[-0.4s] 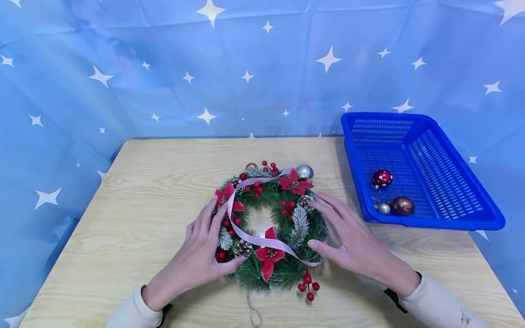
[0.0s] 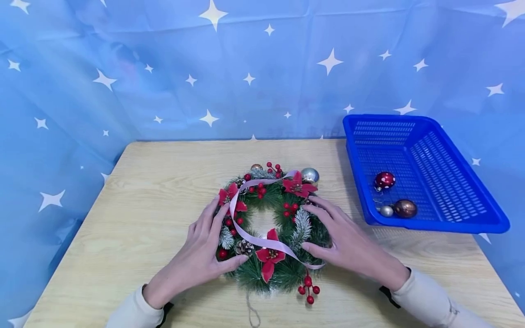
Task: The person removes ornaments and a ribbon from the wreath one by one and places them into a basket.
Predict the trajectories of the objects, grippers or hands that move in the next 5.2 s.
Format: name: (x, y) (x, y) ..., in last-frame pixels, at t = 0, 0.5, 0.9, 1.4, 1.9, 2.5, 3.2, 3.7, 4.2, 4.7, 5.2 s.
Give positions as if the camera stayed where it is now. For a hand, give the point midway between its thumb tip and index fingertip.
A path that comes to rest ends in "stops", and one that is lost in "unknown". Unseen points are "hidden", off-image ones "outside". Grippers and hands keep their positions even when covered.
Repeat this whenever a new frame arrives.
large silver ball ornament: (310, 177) (315, 184) (319, 184) (322, 188) (323, 195) (326, 199) (329, 200) (330, 200) (329, 196) (336, 187) (359, 182)
pink ribbon: (232, 212) (231, 211) (234, 204) (236, 199) (234, 198) (237, 194) stops
right hand: (309, 224) (306, 231) (317, 217) (310, 222) (306, 229) (321, 212) (335, 200) (337, 202) (337, 197) (345, 187) (369, 180)

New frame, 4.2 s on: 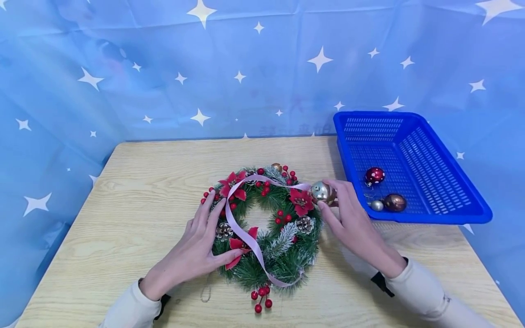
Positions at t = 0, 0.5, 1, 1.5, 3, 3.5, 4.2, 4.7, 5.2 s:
large silver ball ornament: (322, 192) (329, 184) (350, 178) (373, 173) (373, 189) stops
right hand: (329, 193) (337, 183) (360, 176) (382, 170) (380, 186) (363, 181) (321, 211) (303, 221) (301, 226)

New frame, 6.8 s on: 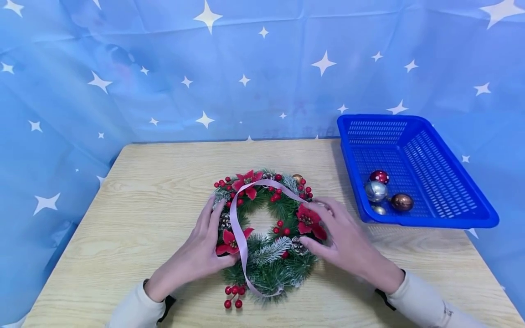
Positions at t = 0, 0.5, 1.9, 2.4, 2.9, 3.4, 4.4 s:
pink ribbon: (249, 185) (256, 183) (263, 184) (267, 186) (273, 184) (274, 184) (281, 187)
left hand: (237, 227) (237, 223) (242, 228) (246, 233) (244, 227) (233, 223) (244, 226)
right hand: (308, 221) (307, 215) (305, 217) (308, 221) (308, 210) (309, 215) (311, 208)

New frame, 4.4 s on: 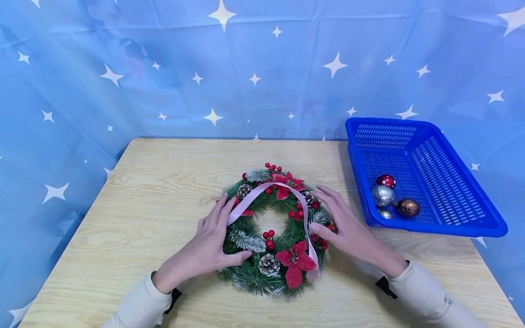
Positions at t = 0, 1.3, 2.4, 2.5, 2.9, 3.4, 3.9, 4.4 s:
pink ribbon: (288, 187) (291, 192) (307, 190) (316, 187) (354, 173) (405, 146) (434, 158) hidden
right hand: (318, 209) (319, 220) (320, 197) (330, 193) (367, 180) (429, 141) (500, 142) unknown

